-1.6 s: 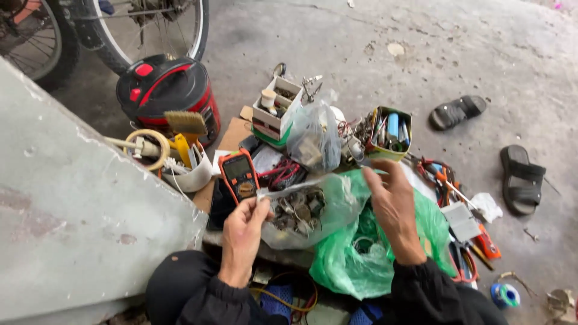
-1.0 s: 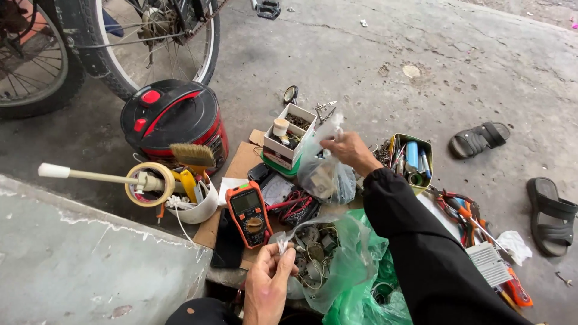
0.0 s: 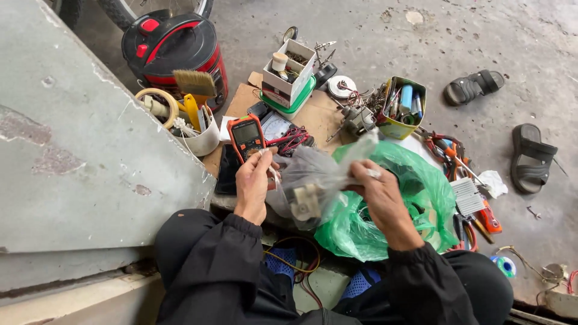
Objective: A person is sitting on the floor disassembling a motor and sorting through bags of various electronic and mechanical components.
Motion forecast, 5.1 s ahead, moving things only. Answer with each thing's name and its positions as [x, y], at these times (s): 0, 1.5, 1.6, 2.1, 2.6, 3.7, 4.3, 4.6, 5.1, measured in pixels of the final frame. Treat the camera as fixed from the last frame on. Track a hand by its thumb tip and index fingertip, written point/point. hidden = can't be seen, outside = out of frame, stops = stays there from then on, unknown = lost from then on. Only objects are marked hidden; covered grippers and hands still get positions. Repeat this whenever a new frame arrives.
clear plastic bag of small components: [287, 194] [298, 199] [299, 201] [296, 182] [294, 177] [296, 189] [301, 186] [298, 180] [295, 179]
small clear bag with beige parts: [312, 188] [301, 176] [303, 175] hidden hidden hidden hidden hidden hidden
left hand: [269, 154]/[275, 152] [294, 181]/[269, 142] [302, 186]/[276, 142] [304, 184]/[309, 180] [310, 193]/[311, 193] [327, 180]/[312, 155] [310, 136]/[297, 165] [300, 130]/[297, 146] [313, 132]/[302, 154]
right hand: [350, 162]/[347, 172] [325, 196]/[326, 177] [317, 193]/[333, 174] [341, 163]/[339, 160] [340, 149]/[346, 163] [290, 171]/[299, 171] [306, 151]/[307, 152] [305, 143]/[308, 147] [308, 147]/[304, 134]

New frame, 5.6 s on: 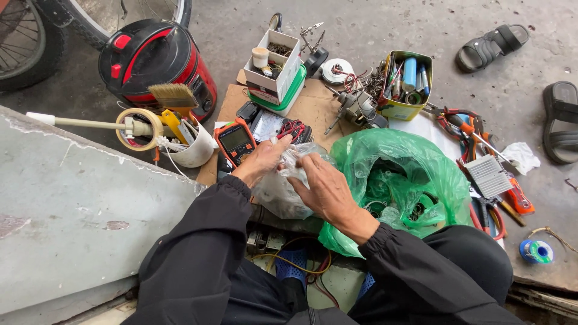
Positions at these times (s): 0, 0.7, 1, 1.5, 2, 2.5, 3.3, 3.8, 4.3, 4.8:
clear plastic bag of small components: [289, 185] [291, 189] [291, 191] [288, 187] [305, 190] [299, 191] [296, 179] [302, 179] [300, 186] [302, 186]
left hand: [290, 137]/[290, 150] [297, 129]/[297, 153] [295, 133]/[295, 159] [290, 149]/[298, 151] [290, 162]/[298, 145] [300, 159]/[283, 164] [289, 191]/[293, 217] [283, 172]/[285, 198] [304, 169]/[301, 171] [301, 166]/[300, 169]
right hand: [293, 179]/[298, 165] [300, 156]/[301, 143] [294, 153]/[300, 150] [282, 174]/[284, 175] [304, 140]/[298, 144] [293, 153]/[295, 166] [297, 134]/[306, 145] [313, 144]/[323, 159] [297, 149]/[300, 156] [304, 153]/[302, 152]

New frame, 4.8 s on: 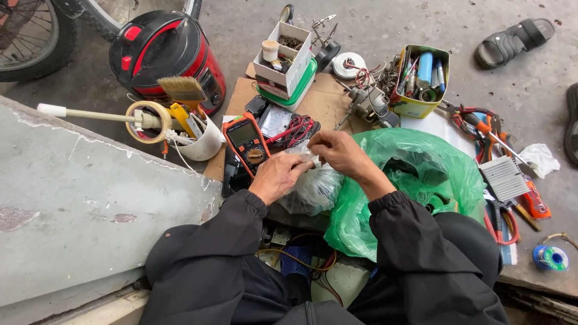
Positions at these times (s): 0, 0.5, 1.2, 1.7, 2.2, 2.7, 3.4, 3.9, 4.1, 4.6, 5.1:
clear plastic bag of small components: [309, 183] [305, 182] [309, 185] [307, 178] [303, 181] [308, 173] [353, 190] stops
green plastic bag: [406, 185] [406, 185] [406, 185] [406, 185] [406, 185] [406, 185] [415, 195] [421, 199] [418, 201] [437, 216] [445, 213]
left hand: [310, 163]/[308, 167] [299, 164]/[303, 161] [302, 170]/[305, 166] [300, 165]/[297, 159] [305, 172]/[301, 171] [322, 194]/[315, 179] [358, 243]/[352, 223] [393, 248]/[391, 242] [396, 256]/[391, 252] [389, 251]/[380, 256] [399, 217]/[401, 194]
right hand: [313, 151]/[310, 149] [319, 178]/[313, 176] [310, 159]/[298, 156] [307, 163]/[296, 163] [308, 164]/[311, 164] [323, 171]/[322, 151] [413, 239]/[417, 226] [424, 235]/[425, 235] [409, 213]/[438, 192] [490, 189]/[483, 193] [553, 196]/[552, 220]

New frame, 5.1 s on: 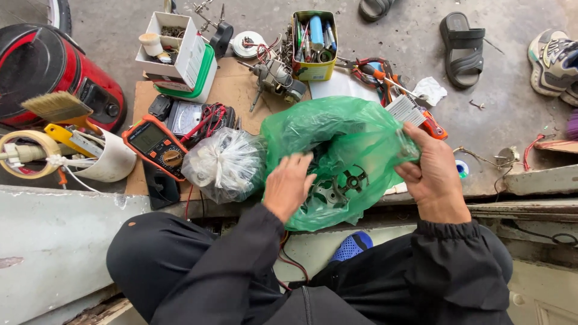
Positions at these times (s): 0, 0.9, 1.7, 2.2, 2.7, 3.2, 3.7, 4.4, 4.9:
green plastic bag: [336, 161] [362, 159] stops
black plastic bag: [318, 144] [318, 129] [308, 164] [304, 160] [289, 151] [277, 146] [290, 114] [255, 122] [273, 101]
metal motor end housing with shaft: hidden hidden hidden hidden hidden hidden hidden [384, 138] [372, 151]
metal motor end housing with shaft: hidden hidden [304, 142] [315, 152] [325, 148] [361, 173] [352, 175] [336, 178] [336, 178]
left hand: [314, 177]/[311, 156] [307, 109]/[301, 125] [279, 122]/[280, 133] [280, 135]/[278, 125] [256, 124]/[254, 118] [239, 106]/[236, 108] [261, 47]/[271, 54] [184, 67]/[186, 77] [197, 21]/[211, 28]
right hand: [408, 119]/[411, 140] [398, 140]/[403, 128] [359, 147]/[351, 147] [318, 145]/[314, 143] [333, 155]/[329, 150] [379, 161]/[369, 169] [334, 153]/[333, 154] [390, 138]/[383, 142] [327, 159]/[356, 127]

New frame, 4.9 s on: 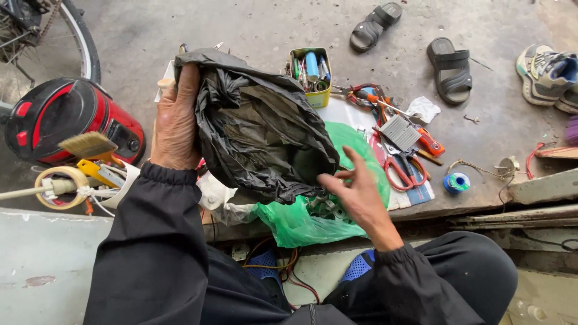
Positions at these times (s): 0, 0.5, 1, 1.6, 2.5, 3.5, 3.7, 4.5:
green plastic bag: [330, 194] [330, 194] [320, 179] [308, 183] [322, 184] [327, 180] [327, 180] [319, 183]
black plastic bag: [262, 128] [319, 130] [420, 120] [535, 110] stops
metal motor end housing with shaft: [358, 168] [349, 179] [342, 189] [329, 186] [342, 167] [371, 163] [352, 161] [277, 181]
metal motor end housing with shaft: [323, 195] [323, 195] [323, 195] [317, 209] [314, 163] [316, 150] [325, 171] [260, 182]
left hand: [191, 66]/[204, 71] [346, 191]/[351, 158] [302, 208]/[301, 196] [330, 219]/[310, 197] [316, 146]/[308, 153] [312, 136]/[312, 143] [310, 152]/[319, 159] [276, 171]/[268, 176]
right hand: [316, 178]/[343, 147] [340, 155]/[334, 141] unknown

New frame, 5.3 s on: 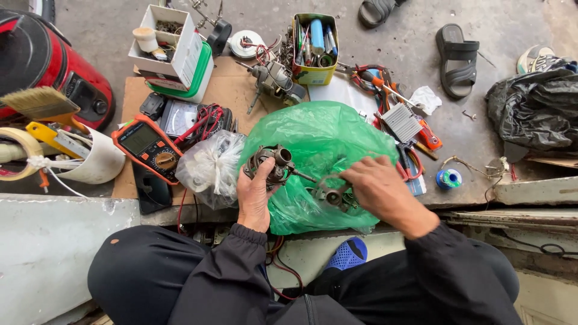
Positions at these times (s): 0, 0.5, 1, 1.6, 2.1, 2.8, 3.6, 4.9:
green plastic bag: [316, 167] [316, 167] [316, 167] [332, 161] [335, 159] [327, 161] [326, 164] [337, 163]
metal motor end housing with shaft: [275, 164] [283, 155] [271, 154] [258, 156] [248, 146] [257, 165] [298, 159] [298, 158]
metal motor end housing with shaft: [259, 167] [272, 160] [265, 163] [254, 165] [244, 157] [251, 176] [283, 155] [283, 153]
metal motor end housing with shaft: [334, 193] [298, 149] [275, 139] [255, 142] [235, 137] [249, 154] [314, 163] [315, 167]
left hand: [273, 158]/[262, 157] [259, 146]/[275, 142] [254, 140]/[261, 132] [230, 143]/[249, 133] [210, 140]/[229, 126] [222, 156]/[240, 143] [306, 161]/[295, 142] [318, 167]/[296, 136]
right hand: [356, 183]/[347, 181] [313, 174]/[306, 160] [348, 159]/[337, 144] [393, 151]/[402, 145] [273, 233]/[272, 204] [362, 123]/[356, 126] [388, 143]/[394, 138] [420, 144]/[421, 135]

